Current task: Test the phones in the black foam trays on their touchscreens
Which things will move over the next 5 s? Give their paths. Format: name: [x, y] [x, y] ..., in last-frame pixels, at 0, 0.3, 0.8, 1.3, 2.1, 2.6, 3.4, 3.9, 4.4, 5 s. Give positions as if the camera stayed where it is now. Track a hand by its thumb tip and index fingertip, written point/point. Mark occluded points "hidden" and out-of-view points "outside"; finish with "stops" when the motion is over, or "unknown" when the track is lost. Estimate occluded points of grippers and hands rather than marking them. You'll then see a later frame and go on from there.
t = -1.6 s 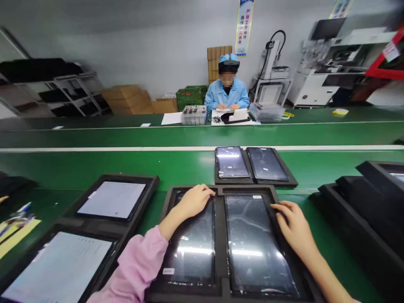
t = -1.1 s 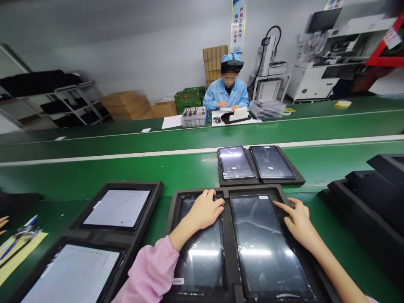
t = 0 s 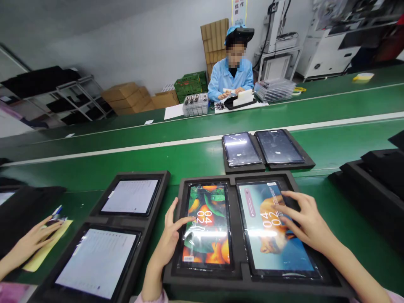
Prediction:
left hand: [177, 233]/[192, 219] [188, 241]/[199, 224] [209, 248]/[213, 224] [190, 236]/[197, 208] [195, 196]/[196, 182] [196, 202]/[198, 193] [192, 222]/[185, 197] [193, 223]/[189, 199] [188, 214]/[182, 196] [192, 215]/[188, 194]
right hand: [282, 214]/[273, 206] [280, 227]/[267, 217] [291, 213]/[277, 208] [279, 217]/[270, 212] [291, 216]/[276, 205] [297, 215]/[280, 204] [304, 243]/[285, 231] [287, 250]/[277, 233] [290, 247]/[284, 233] [277, 240]/[265, 217]

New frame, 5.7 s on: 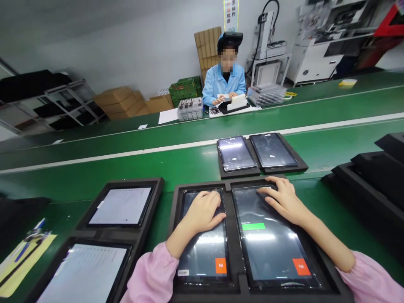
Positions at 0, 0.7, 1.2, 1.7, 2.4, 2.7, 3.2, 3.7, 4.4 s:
left hand: [225, 214]/[219, 209] [209, 196]/[212, 198] [206, 189]/[208, 192] [211, 187]/[205, 189] [212, 196]/[209, 186] [208, 192]/[208, 189] [227, 207]/[217, 192] [227, 205]/[219, 192] [216, 234]/[219, 190]
right hand: [265, 196]/[257, 193] [275, 190]/[264, 195] [274, 181]/[271, 188] [266, 176]/[270, 184] [263, 179]/[270, 181] [275, 209]/[270, 179] [299, 214]/[286, 207] [301, 213]/[289, 203] [292, 229]/[279, 231]

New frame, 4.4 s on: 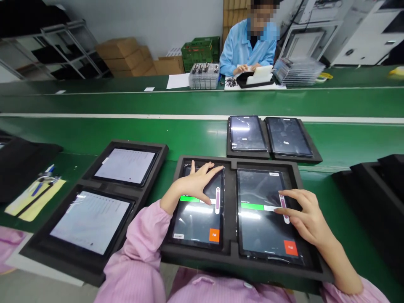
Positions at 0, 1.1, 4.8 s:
left hand: [211, 205]/[222, 166] [218, 178]/[224, 178] [187, 165]/[186, 158]
right hand: [288, 214]/[273, 213] [289, 193]/[277, 188] unknown

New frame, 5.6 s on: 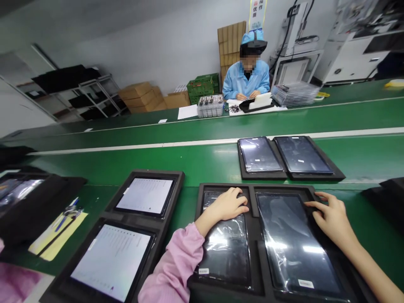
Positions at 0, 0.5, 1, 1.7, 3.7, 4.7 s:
left hand: [248, 210]/[246, 206] [208, 200]/[209, 190] [209, 228]/[205, 192] [199, 196]/[198, 190] outside [207, 230]/[203, 217]
right hand: [315, 209]/[304, 206] [317, 210]/[306, 200] [309, 226]/[303, 221] [309, 213]/[301, 202] [356, 96]/[380, 106] [303, 240]/[290, 231]

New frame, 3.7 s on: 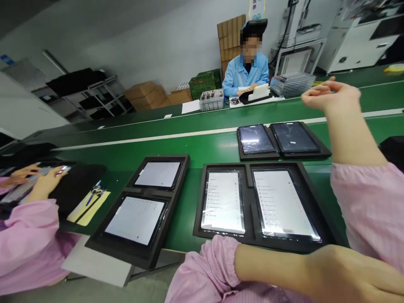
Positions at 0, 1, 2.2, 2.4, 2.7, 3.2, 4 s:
left hand: outside [209, 198]/[205, 190] [206, 200]/[203, 188] [208, 203]/[212, 195] [207, 201]/[212, 198] [236, 172]/[241, 168] [240, 197]/[248, 177]
right hand: [319, 75]/[331, 81] [285, 197]/[276, 194] [288, 197]/[275, 196] [282, 199]/[271, 198] [294, 194]/[280, 191] [283, 171]/[276, 172] [286, 171]/[278, 176]

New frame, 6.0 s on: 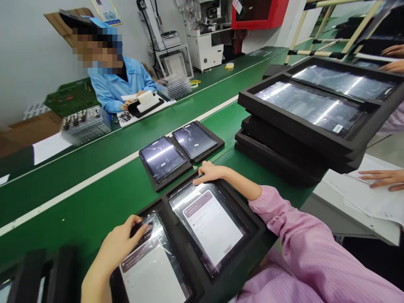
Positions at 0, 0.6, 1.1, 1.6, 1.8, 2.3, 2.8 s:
left hand: [146, 222]/[141, 225] [146, 224]/[142, 229] [153, 250]/[148, 227] [161, 249]/[159, 218] [167, 263]/[162, 216] [145, 266]/[151, 226] [129, 257]/[138, 240]
right hand: [191, 187]/[201, 179] [191, 184]/[204, 182] [210, 206]/[206, 185] [214, 202]/[212, 203] [217, 213]/[216, 220] [214, 218]/[209, 222] [208, 221]/[204, 222]

